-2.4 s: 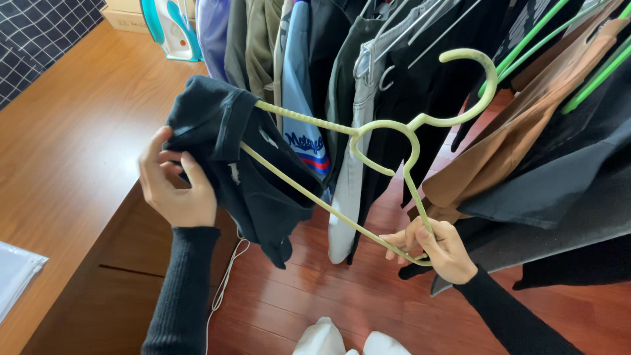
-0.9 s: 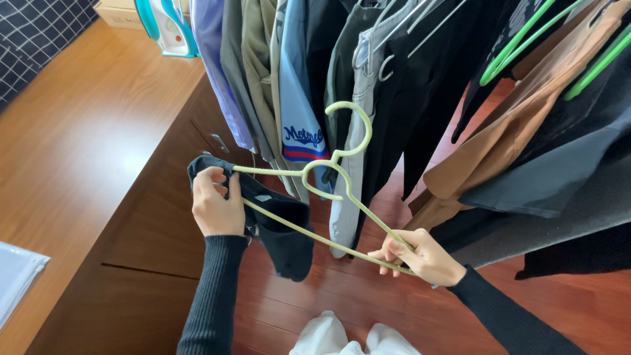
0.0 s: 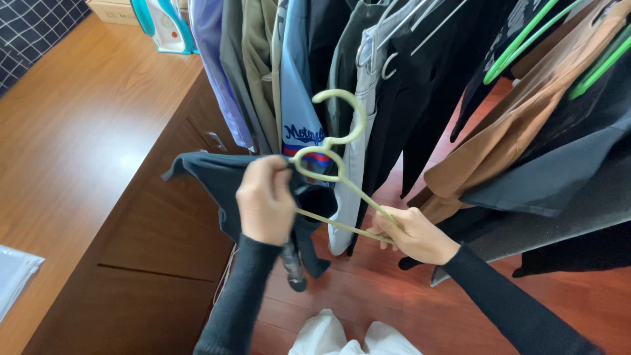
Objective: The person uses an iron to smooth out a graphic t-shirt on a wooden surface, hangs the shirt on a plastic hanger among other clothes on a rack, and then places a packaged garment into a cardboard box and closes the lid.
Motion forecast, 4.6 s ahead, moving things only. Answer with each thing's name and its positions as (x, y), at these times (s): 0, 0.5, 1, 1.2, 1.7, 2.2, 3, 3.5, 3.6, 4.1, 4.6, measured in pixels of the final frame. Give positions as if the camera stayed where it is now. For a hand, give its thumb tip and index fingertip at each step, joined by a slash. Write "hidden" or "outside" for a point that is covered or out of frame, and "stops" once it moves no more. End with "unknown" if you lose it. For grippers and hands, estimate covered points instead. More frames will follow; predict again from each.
dark graphic t-shirt: (251, 202) (261, 208) (263, 215) (267, 215) (290, 222) (327, 228) (334, 239) (335, 236) (334, 235) (358, 225) (398, 264)
pale yellow-green plastic hanger: (317, 177) (330, 170) (339, 160) (329, 149) (286, 154) (351, 176) (366, 172) (408, 159) (403, 159) (380, 147) (409, 175)
left hand: (281, 164)/(281, 164) (278, 157)/(261, 134) (277, 151)/(259, 151) (266, 147)/(252, 148) (237, 159)/(223, 162) (299, 182)/(287, 182) (254, 206)/(247, 208) (217, 206)/(210, 211) (233, 200)/(231, 182) (284, 175)/(263, 177) (324, 159)/(305, 150)
right hand: (379, 215)/(374, 234) (397, 212)/(388, 232) (379, 199)/(360, 190) (365, 210)/(348, 198) (432, 184)/(427, 180) (414, 190)/(410, 185) (430, 180)/(427, 171) (463, 170)/(463, 164) (457, 172)/(456, 166) (464, 170)/(465, 148) (495, 259)/(492, 270)

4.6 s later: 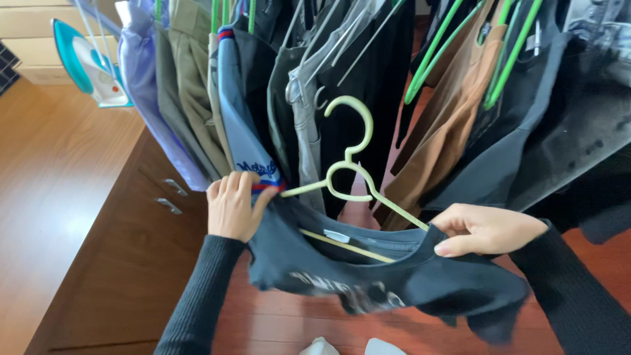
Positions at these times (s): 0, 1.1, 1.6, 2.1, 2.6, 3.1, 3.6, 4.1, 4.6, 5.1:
dark graphic t-shirt: (360, 276) (348, 201) (371, 132) (368, 148) (373, 165) (392, 124) hidden hidden hidden hidden
pale yellow-green plastic hanger: (350, 192) (404, 55) outside outside outside outside hidden hidden hidden hidden
left hand: (274, 189)/(255, 184) (287, 115)/(290, 90) (281, 115)/(288, 93) (294, 119)/(304, 100) (303, 129)/(317, 110) (233, 226)/(243, 213) outside outside outside outside
right hand: (432, 254)/(433, 264) (371, 119)/(370, 132) (384, 23)/(385, 43) (388, 43)/(384, 57) (390, 69)/(402, 50) (325, 178)/(319, 185) (228, 216)/(223, 223) (103, 318)/(106, 323) outside outside

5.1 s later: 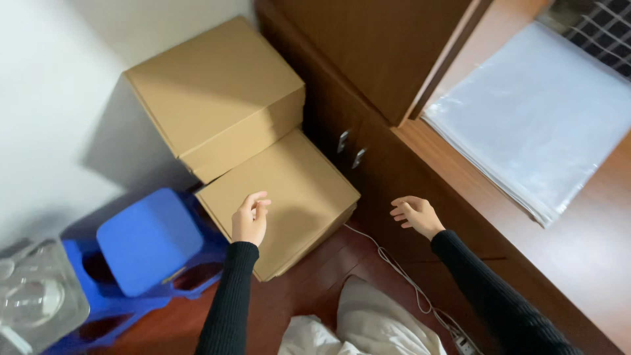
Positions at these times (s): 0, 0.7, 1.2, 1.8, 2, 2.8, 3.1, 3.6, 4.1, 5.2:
flat cardboard mailer box: (278, 202) (275, 196) (276, 197) (280, 196) (283, 194) (312, 233) (428, 292) outside outside outside
left hand: (260, 207)/(265, 198) (249, 262)/(238, 260) (250, 249)/(242, 256) (243, 257)/(226, 253) (242, 263)/(223, 257) (206, 338)/(187, 290) outside/(288, 310) (593, 354)/(556, 268) outside outside
right hand: (398, 206)/(392, 207) (340, 190)/(347, 186) (332, 184)/(341, 190) (351, 180)/(357, 186) (360, 179)/(363, 182) (434, 268)/(426, 256) outside outside outside outside

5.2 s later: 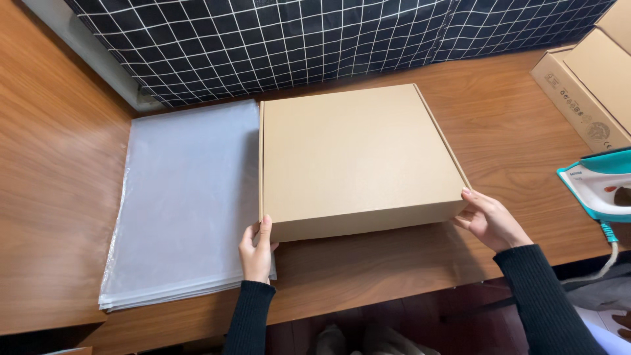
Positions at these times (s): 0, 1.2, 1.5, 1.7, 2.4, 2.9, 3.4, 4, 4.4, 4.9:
flat cardboard mailer box: (355, 158) (362, 177) (364, 179) (362, 180) (368, 187) (376, 191) (363, 141) (349, 86) (343, 73) (339, 76)
left hand: (266, 218)/(268, 220) (286, 238)/(270, 239) (287, 239)/(270, 240) (283, 237)/(269, 236) (274, 240)/(276, 226) (214, 167)/(242, 192) (203, 73)/(215, 56) (236, 69)/(239, 61) (250, 60)/(247, 42) (256, 78)/(250, 54)
right hand: (463, 192)/(453, 191) (468, 201)/(470, 205) (465, 203)/(463, 208) (470, 210)/(464, 212) (509, 194)/(466, 212) (576, 122)/(531, 153) (567, 41)/(525, 35) outside (457, 12)/outside (433, 32)/(442, 18)

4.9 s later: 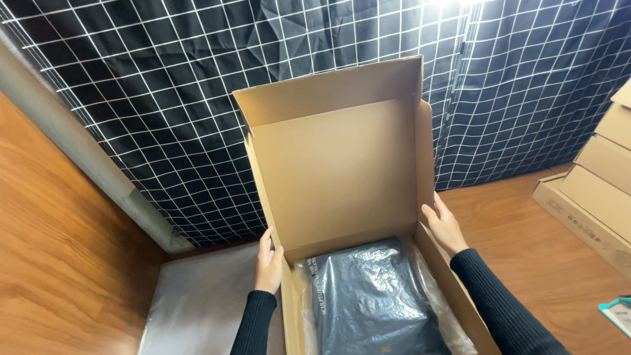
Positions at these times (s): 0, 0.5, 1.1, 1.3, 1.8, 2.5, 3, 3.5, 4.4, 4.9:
flat cardboard mailer box: (350, 237) (352, 243) (362, 249) stops
dark garment in clear plastic bag: (373, 301) (373, 301) (369, 303) (372, 304) (371, 304) (378, 310) (370, 290) (250, 320) (213, 346) (205, 351)
left hand: (278, 248)/(274, 227) (290, 290)/(281, 271) (321, 335)/(302, 315) (318, 332)/(298, 314) (318, 325)/(300, 311) (313, 306)/(318, 312) (298, 306)/(303, 303) outside (119, 350)/(128, 354) outside/(118, 344)
right hand: (426, 207)/(432, 191) (439, 257)/(438, 237) (427, 303)/(438, 284) (427, 301)/(442, 287) (424, 290)/(430, 282) (422, 283)/(426, 295) (431, 276)/(423, 276) (322, 304)/(328, 334) (247, 317)/(251, 317) (235, 318)/(255, 296)

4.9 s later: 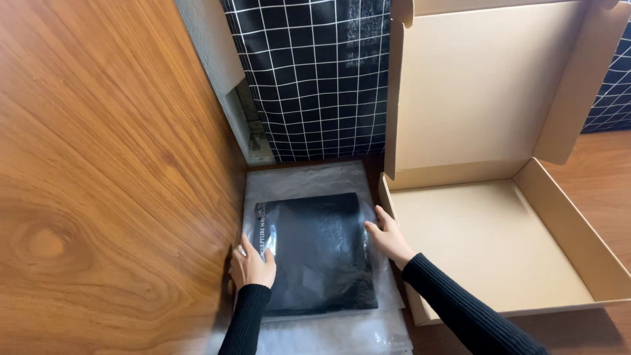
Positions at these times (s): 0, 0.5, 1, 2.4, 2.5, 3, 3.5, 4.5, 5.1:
flat cardboard mailer box: (468, 177) (468, 177) (468, 177) (530, 203) (545, 210) (573, 266) (528, 253) (528, 253) outside
left hand: (267, 250)/(243, 234) (361, 228)/(345, 205) (422, 210)/(403, 191) (505, 197)/(470, 165) (523, 206)/(484, 171) (574, 320)/(534, 272) outside/(508, 329) outside/(516, 344) outside/(575, 334)
right hand: (367, 223)/(378, 207) (457, 221)/(446, 203) (558, 208)/(549, 191) outside outside outside outside outside outside

